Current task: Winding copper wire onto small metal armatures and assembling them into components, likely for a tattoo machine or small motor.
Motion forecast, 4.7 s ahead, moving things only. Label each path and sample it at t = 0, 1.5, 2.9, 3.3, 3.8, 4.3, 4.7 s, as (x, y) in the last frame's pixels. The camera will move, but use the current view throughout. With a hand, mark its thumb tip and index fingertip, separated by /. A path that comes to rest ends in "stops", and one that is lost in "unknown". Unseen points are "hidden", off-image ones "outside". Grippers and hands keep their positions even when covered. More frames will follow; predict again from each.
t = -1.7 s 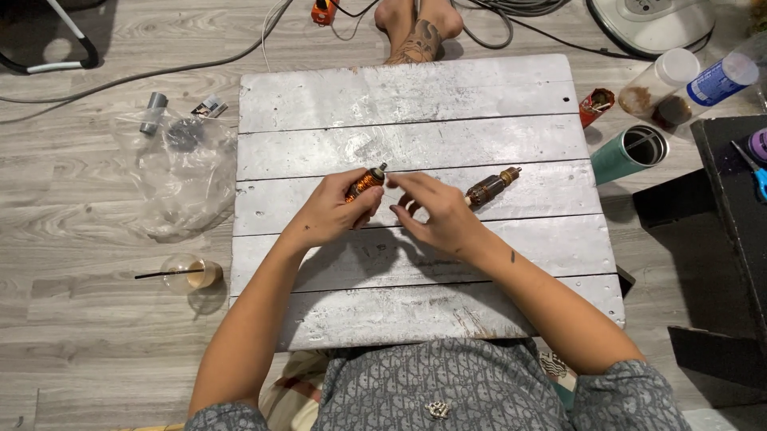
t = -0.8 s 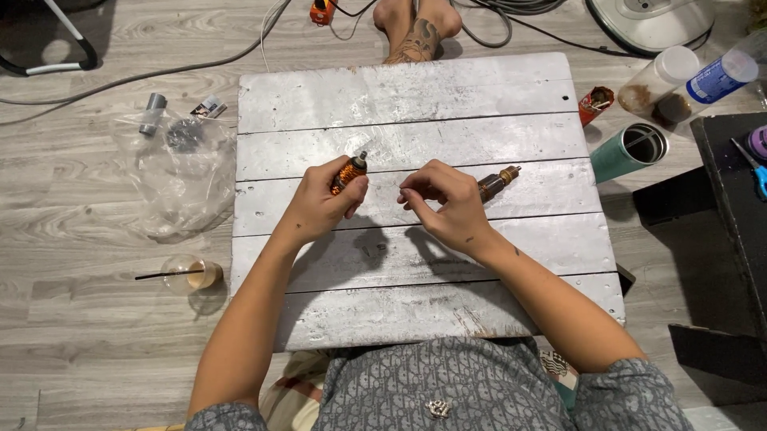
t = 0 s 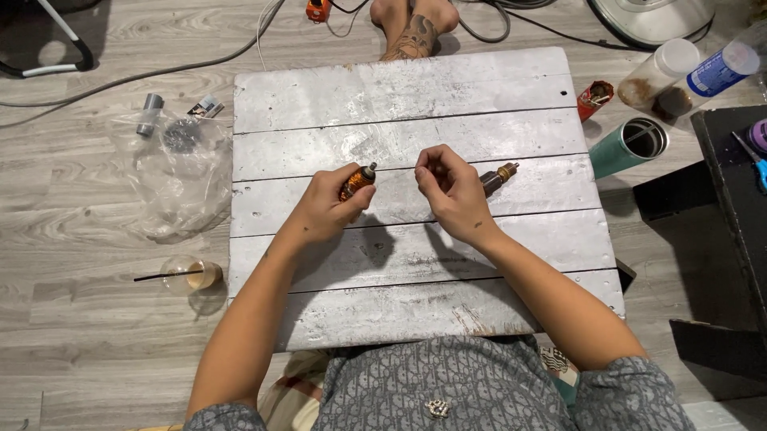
copper-wound armature: (356, 183) (350, 184) (383, 224) (369, 187) (351, 178) (312, 171) (327, 175)
left hand: (378, 188)/(366, 204) (367, 188)/(360, 208) (391, 237)/(374, 243) (381, 195)/(370, 200) (375, 183)/(364, 201) (319, 142)/(327, 164) (339, 154)/(346, 173)
right hand: (421, 171)/(419, 172) (390, 184)/(386, 145) (402, 205)/(398, 211) (396, 204)/(391, 196) (393, 197)/(380, 190) (414, 185)/(402, 158) (405, 186)/(394, 173)

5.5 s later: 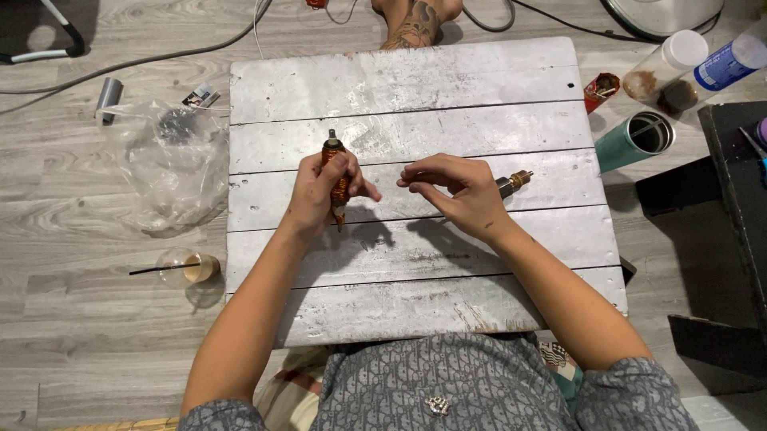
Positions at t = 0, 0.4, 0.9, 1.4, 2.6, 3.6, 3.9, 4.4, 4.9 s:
copper-wound armature: (336, 177) (362, 194) (363, 192) (355, 185) (357, 187) (328, 170) (309, 161) (300, 162) (288, 158)
left hand: (340, 155)/(351, 176) (374, 171)/(382, 193) (373, 169)/(378, 191) (363, 161)/(372, 183) (371, 166)/(375, 188) (353, 149)/(358, 172) (310, 127)/(325, 151) (294, 126)/(313, 146) (296, 120)/(304, 150)
right hand: (413, 181)/(404, 169) (398, 181)/(401, 176) (410, 175)/(411, 173) (416, 177)/(407, 168) (419, 185)/(413, 184) (405, 186)/(399, 185) (401, 197)/(395, 196) (378, 206)/(376, 158) (375, 196)/(388, 206)

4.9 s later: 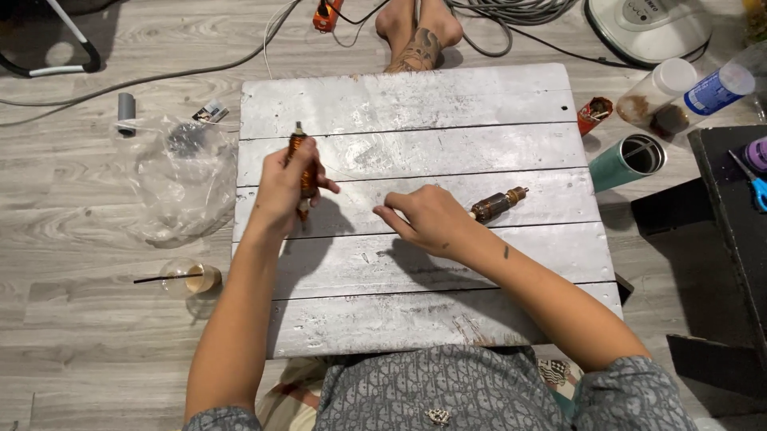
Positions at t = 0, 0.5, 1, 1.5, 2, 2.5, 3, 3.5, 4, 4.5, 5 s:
copper-wound armature: (302, 171) (260, 160) (270, 157) (360, 204) (375, 221) (375, 238) (362, 204) (381, 217) (355, 189) (378, 220) (357, 184)
left hand: (311, 137)/(317, 164) (264, 123)/(275, 151) (287, 130)/(294, 171) (385, 214)/(372, 226) (390, 237)/(379, 239) (392, 253)/(390, 248) (377, 220)/(376, 217) (382, 229)/(372, 228) (372, 204)/(367, 200) (385, 231)/(371, 235) (366, 192)/(355, 198)
right hand: (382, 208)/(394, 218) (405, 194)/(422, 210) (415, 189)/(419, 170) (391, 201)/(391, 216) (402, 217)/(396, 222) (399, 204)/(384, 200) (399, 210)/(384, 205) (403, 202)/(405, 206) (394, 205)/(394, 205) (394, 209)/(394, 211) (397, 197)/(389, 197)

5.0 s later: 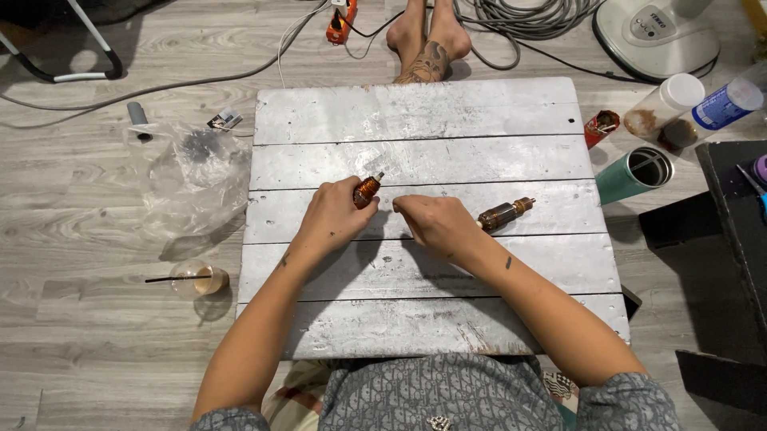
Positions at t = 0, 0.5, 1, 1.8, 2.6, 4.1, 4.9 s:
copper-wound armature: (364, 193) (347, 182) (316, 167) (314, 175) (388, 250) (396, 243) (386, 236)
dark metal armature: (499, 217) (499, 217) (499, 217) (499, 217) (499, 217) (511, 224) (480, 260)
left hand: (373, 201)/(363, 206) (359, 189)/(350, 195) (340, 167)/(332, 181) (330, 155)/(329, 180) (406, 270)/(389, 264) (401, 263)/(390, 262) (388, 254)/(381, 253)
right hand: (403, 206)/(396, 206) (398, 202)/(398, 207) (404, 198)/(398, 202) (404, 190)/(430, 221) (408, 181)/(419, 201) (410, 204)/(406, 209) (405, 204)/(396, 207)

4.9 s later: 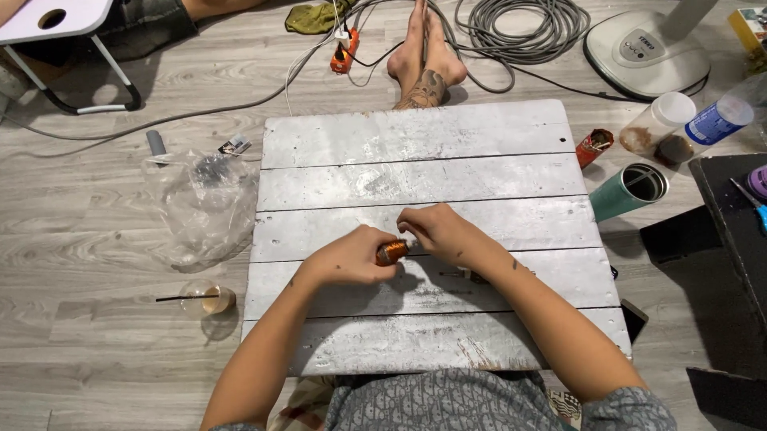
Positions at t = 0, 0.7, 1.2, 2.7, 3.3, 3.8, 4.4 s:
copper-wound armature: (389, 253) (378, 223) (386, 235) (387, 250) (381, 223) (345, 196) (275, 187)
dark metal armature: (477, 273) (341, 277) (341, 277) (341, 277) (341, 277) (341, 277) (373, 257)
left hand: (391, 270)/(384, 268) (395, 233)/(388, 236) (391, 252)/(379, 243) (386, 262)/(381, 264) (393, 228)/(386, 241) (364, 186)/(359, 219) (281, 158)/(291, 185)
right hand: (407, 222)/(398, 224) (402, 220)/(402, 232) (395, 228)/(404, 228) (410, 217)/(414, 223) (400, 225)/(394, 215) (375, 249)/(388, 242) (395, 260)/(387, 240)

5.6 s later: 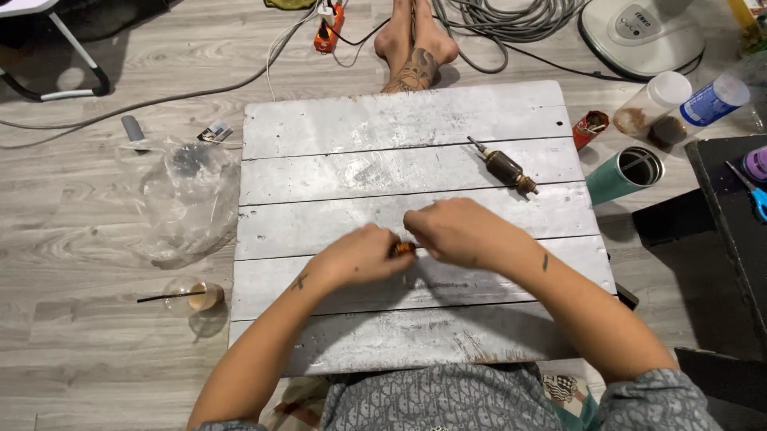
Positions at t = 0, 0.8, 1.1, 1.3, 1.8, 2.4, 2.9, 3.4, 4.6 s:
copper-wound armature: (400, 249) (406, 253) (402, 241) (403, 241) (407, 250) (400, 222) (384, 211) (408, 259) (388, 221)
dark metal armature: (503, 168) (503, 168) (503, 168) (548, 120) (464, 138) (452, 143) stops
left hand: (410, 259)/(390, 268) (427, 275)/(397, 275) (422, 252)/(396, 268) (420, 251)/(397, 267) (419, 260)/(399, 273) (416, 229)/(399, 244) (406, 211)/(388, 236) (409, 280)/(398, 271) (396, 237)/(391, 237)
right hand: (426, 230)/(422, 232) (435, 269)/(427, 262) (562, 101)/(562, 67) (534, 136)/(551, 106) (470, 146)/(457, 125) (442, 209)/(433, 203) (410, 231)/(408, 220) (416, 235)/(415, 238) (422, 231)/(420, 236)

